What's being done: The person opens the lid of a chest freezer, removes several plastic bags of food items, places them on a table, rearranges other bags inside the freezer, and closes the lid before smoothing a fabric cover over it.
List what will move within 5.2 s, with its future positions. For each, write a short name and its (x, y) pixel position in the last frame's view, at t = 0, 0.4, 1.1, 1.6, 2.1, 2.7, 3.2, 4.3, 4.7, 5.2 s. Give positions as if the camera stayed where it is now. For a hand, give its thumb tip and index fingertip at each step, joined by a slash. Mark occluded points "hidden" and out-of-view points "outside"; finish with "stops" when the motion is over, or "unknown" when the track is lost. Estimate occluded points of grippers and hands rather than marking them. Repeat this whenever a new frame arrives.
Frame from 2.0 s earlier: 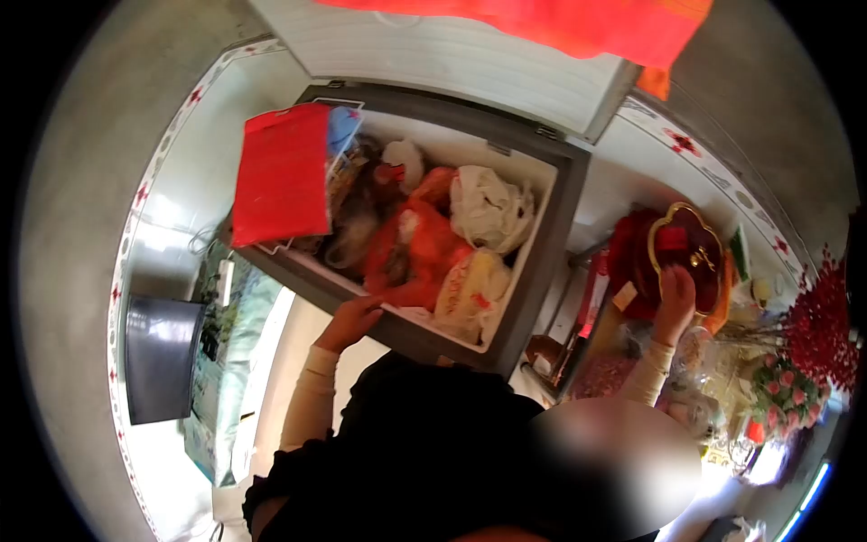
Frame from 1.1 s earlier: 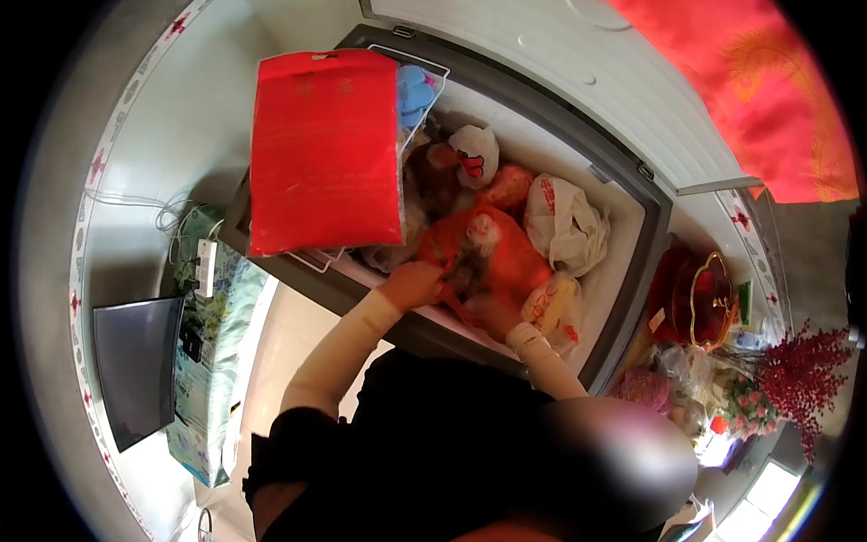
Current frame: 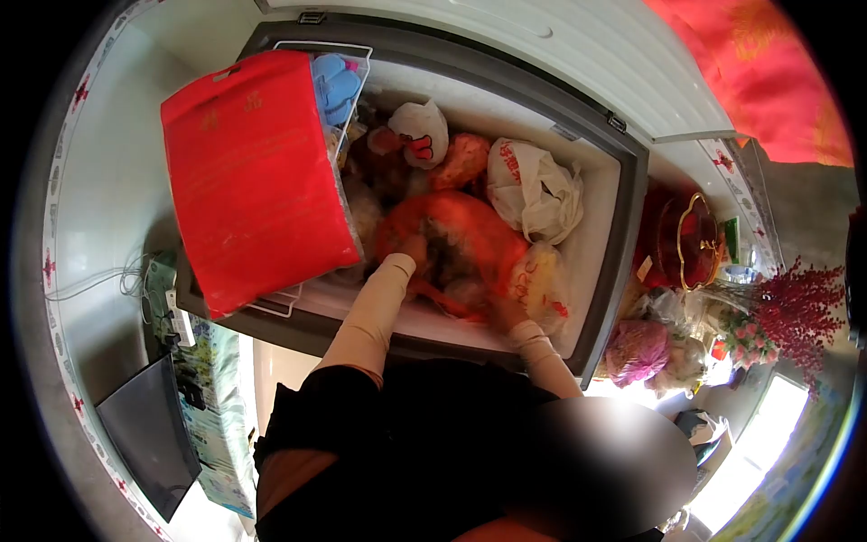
large red plastic bag of frozen meat: (451, 252) (447, 251) (447, 252) (458, 250) (461, 249) (458, 252) (461, 255) (522, 262) (615, 311) (701, 359)
left hand: (427, 260)/(421, 255) (416, 257)/(419, 257) (398, 240)/(387, 229) (414, 238)/(413, 236) (415, 251)/(417, 260) (436, 272)/(441, 278) (429, 275)/(437, 277) (476, 324)/(491, 314) (640, 383)/(638, 366) (747, 431)/(743, 416)
right hand: (481, 310)/(476, 301) (456, 300)/(451, 294) (461, 294)/(454, 285) (471, 307)/(456, 284) (476, 316)/(469, 281) (469, 316)/(462, 285) (505, 259)/(517, 238) (652, 290)/(640, 284) (734, 334)/(729, 331) (764, 377)/(762, 370)

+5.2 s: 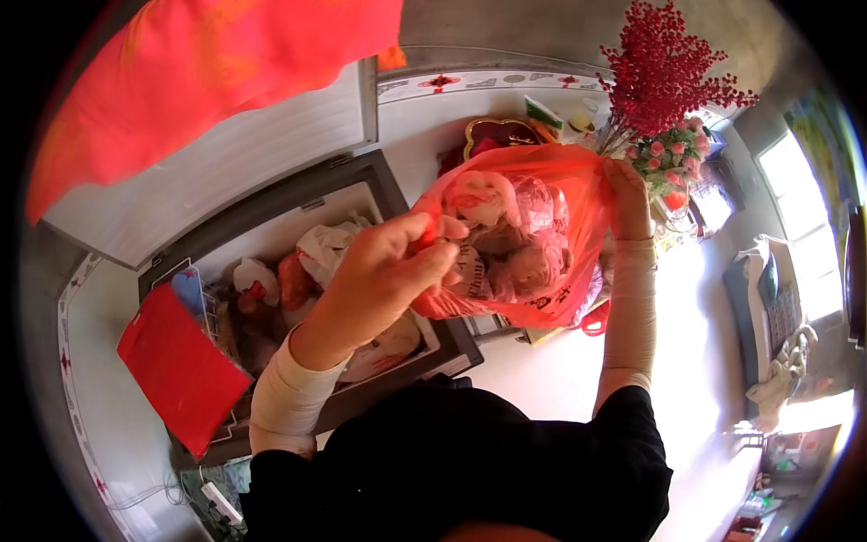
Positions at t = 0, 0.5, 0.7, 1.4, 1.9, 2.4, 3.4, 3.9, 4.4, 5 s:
large red plastic bag of frozen meat: (512, 237) (613, 213) (610, 219) (576, 220) (582, 220) stops
white plastic bag with red print and yellow food: (382, 348) (382, 348) (382, 348) (382, 348) (382, 348) (389, 331) (387, 330) (387, 335) (387, 336) (338, 333)
left hand: (452, 245)/(465, 236) (622, 245)/(617, 238) (622, 251)/(617, 245) (565, 216)/(564, 213) (325, 316)/(326, 316) (374, 366)/(366, 363) (336, 377)/(333, 378) (322, 357)/(326, 357) (344, 369)/(335, 380) (345, 382)/(345, 383)
right hand: (606, 163)/(596, 162) (668, 150)/(662, 154) (657, 169)/(652, 175) (618, 208)/(619, 204) (629, 190)/(639, 179) (478, 253)/(476, 245) (358, 377)/(352, 366) (375, 306)/(371, 292) (372, 313)/(371, 311) (280, 327)/(281, 324)

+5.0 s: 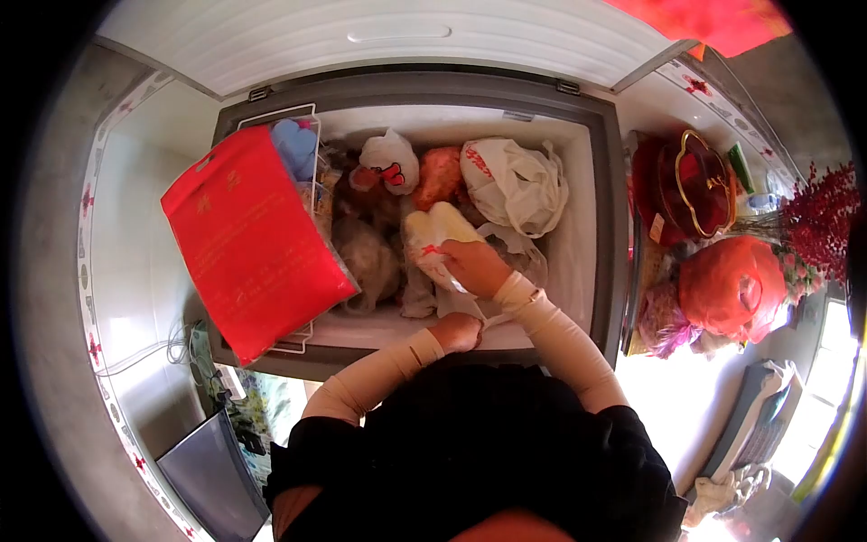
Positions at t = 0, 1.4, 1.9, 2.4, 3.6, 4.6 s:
left hand: (478, 336)/(472, 333) (465, 301)/(466, 297) (464, 300)/(464, 296) (455, 306)/(454, 297) (449, 285)/(463, 276) (440, 263)/(454, 257)
right hand: (448, 259)/(448, 253) (490, 277)/(490, 268) (488, 286)/(488, 277) (473, 286)/(475, 289) (491, 287)/(490, 273) (477, 270)/(481, 249)

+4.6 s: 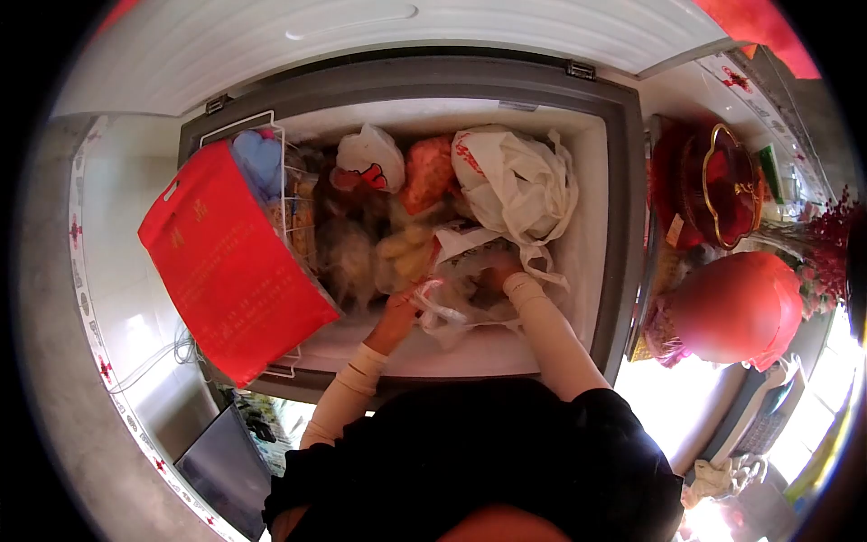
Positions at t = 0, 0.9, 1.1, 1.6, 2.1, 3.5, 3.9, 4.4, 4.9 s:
small clear packet of frozen food: (481, 278) (514, 293) (524, 312) (564, 343) (565, 365) (687, 385) (687, 378) (741, 288) (734, 215)
left hand: (423, 292)/(440, 282) (428, 304)/(440, 292) (435, 307)/(446, 289) (487, 350)/(486, 342) (539, 422)/(560, 355) (677, 416)/(683, 385) (666, 403)/(668, 376) (633, 398)/(631, 370) (572, 391)/(565, 364)
right hand: (473, 274)/(478, 250) (538, 300)/(545, 270) (552, 319)/(561, 286) (593, 364)/(604, 335) (594, 382)/(602, 352) (685, 423)/(706, 376) (694, 401)/(702, 363) (759, 307)/(756, 275) (757, 212)/(744, 203)

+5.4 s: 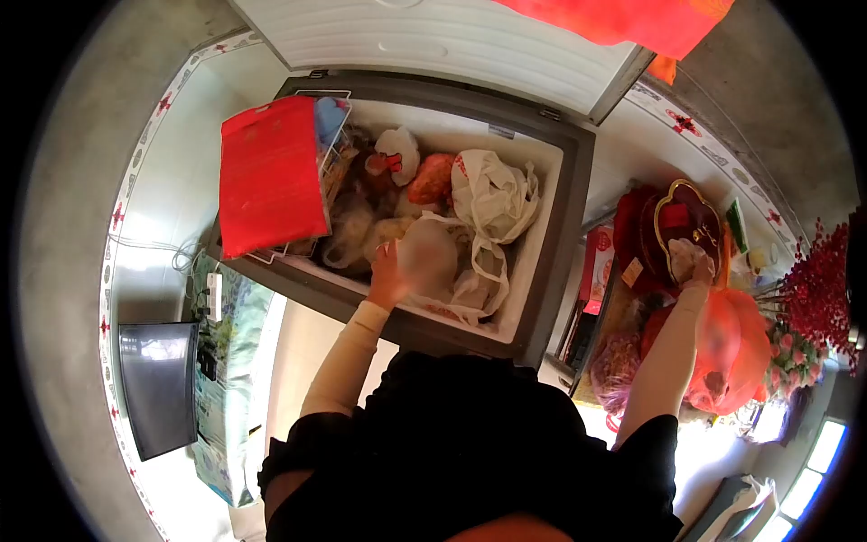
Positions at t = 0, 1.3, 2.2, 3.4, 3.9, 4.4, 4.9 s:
large red plastic bag of frozen meat: (718, 348) (718, 348) (718, 348) (703, 342) (746, 338) (456, 239) (436, 244)
white plastic bag with red print and yellow food: (433, 260) (441, 263) (432, 265) (450, 270) (413, 241) (367, 209) (384, 223)
left hand: (418, 272)/(400, 238) (396, 247)/(405, 247) (411, 248)/(410, 248) (437, 273)/(426, 283) (347, 162)/(344, 171) (288, 133)/(285, 145) (322, 153)/(318, 165)
right hand: (704, 254)/(701, 256) (441, 256)/(448, 270) (456, 251)/(460, 239) (746, 371)/(743, 376) (814, 363)/(825, 349) (561, 209)/(566, 183) (461, 264)/(465, 261)

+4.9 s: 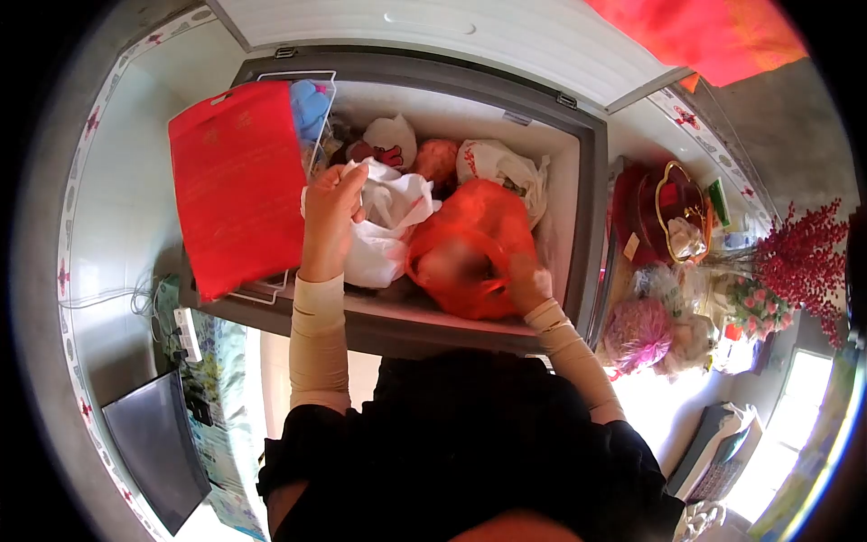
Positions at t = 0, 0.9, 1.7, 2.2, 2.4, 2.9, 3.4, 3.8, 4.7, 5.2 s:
large red plastic bag of frozen meat: (471, 249) (469, 257) (474, 258) (480, 272) (480, 272) (480, 272) (480, 272) (480, 272) hidden hidden
white plastic bag with red print and yellow food: (383, 224) (411, 230) (410, 224) (460, 250) (473, 260) (484, 260) (458, 256) (432, 257) (465, 251) (485, 255)
pink plastic bag of food: (637, 333) (637, 333) (637, 333) (637, 333) (637, 333) (637, 332) (651, 339) (668, 315) (504, 270) (504, 270)
left hand: (362, 167)/(358, 183) (411, 213)/(407, 227) (424, 220)/(420, 229) (452, 244)/(447, 246) (468, 248)/(462, 249) (485, 265)/(475, 256) (463, 261)/(456, 256) (448, 246)/(446, 249) (484, 257)/(478, 252) (490, 254)/(481, 250)
right hand: (507, 270)/(512, 267) (484, 283)/(484, 283) (484, 269)/(484, 265) (602, 274)/(604, 261) (659, 310)/(668, 305) (658, 338)/(660, 340) (668, 343)/(669, 343) (710, 339)/(715, 332) (638, 287)/(642, 279) (709, 344)/(725, 356)

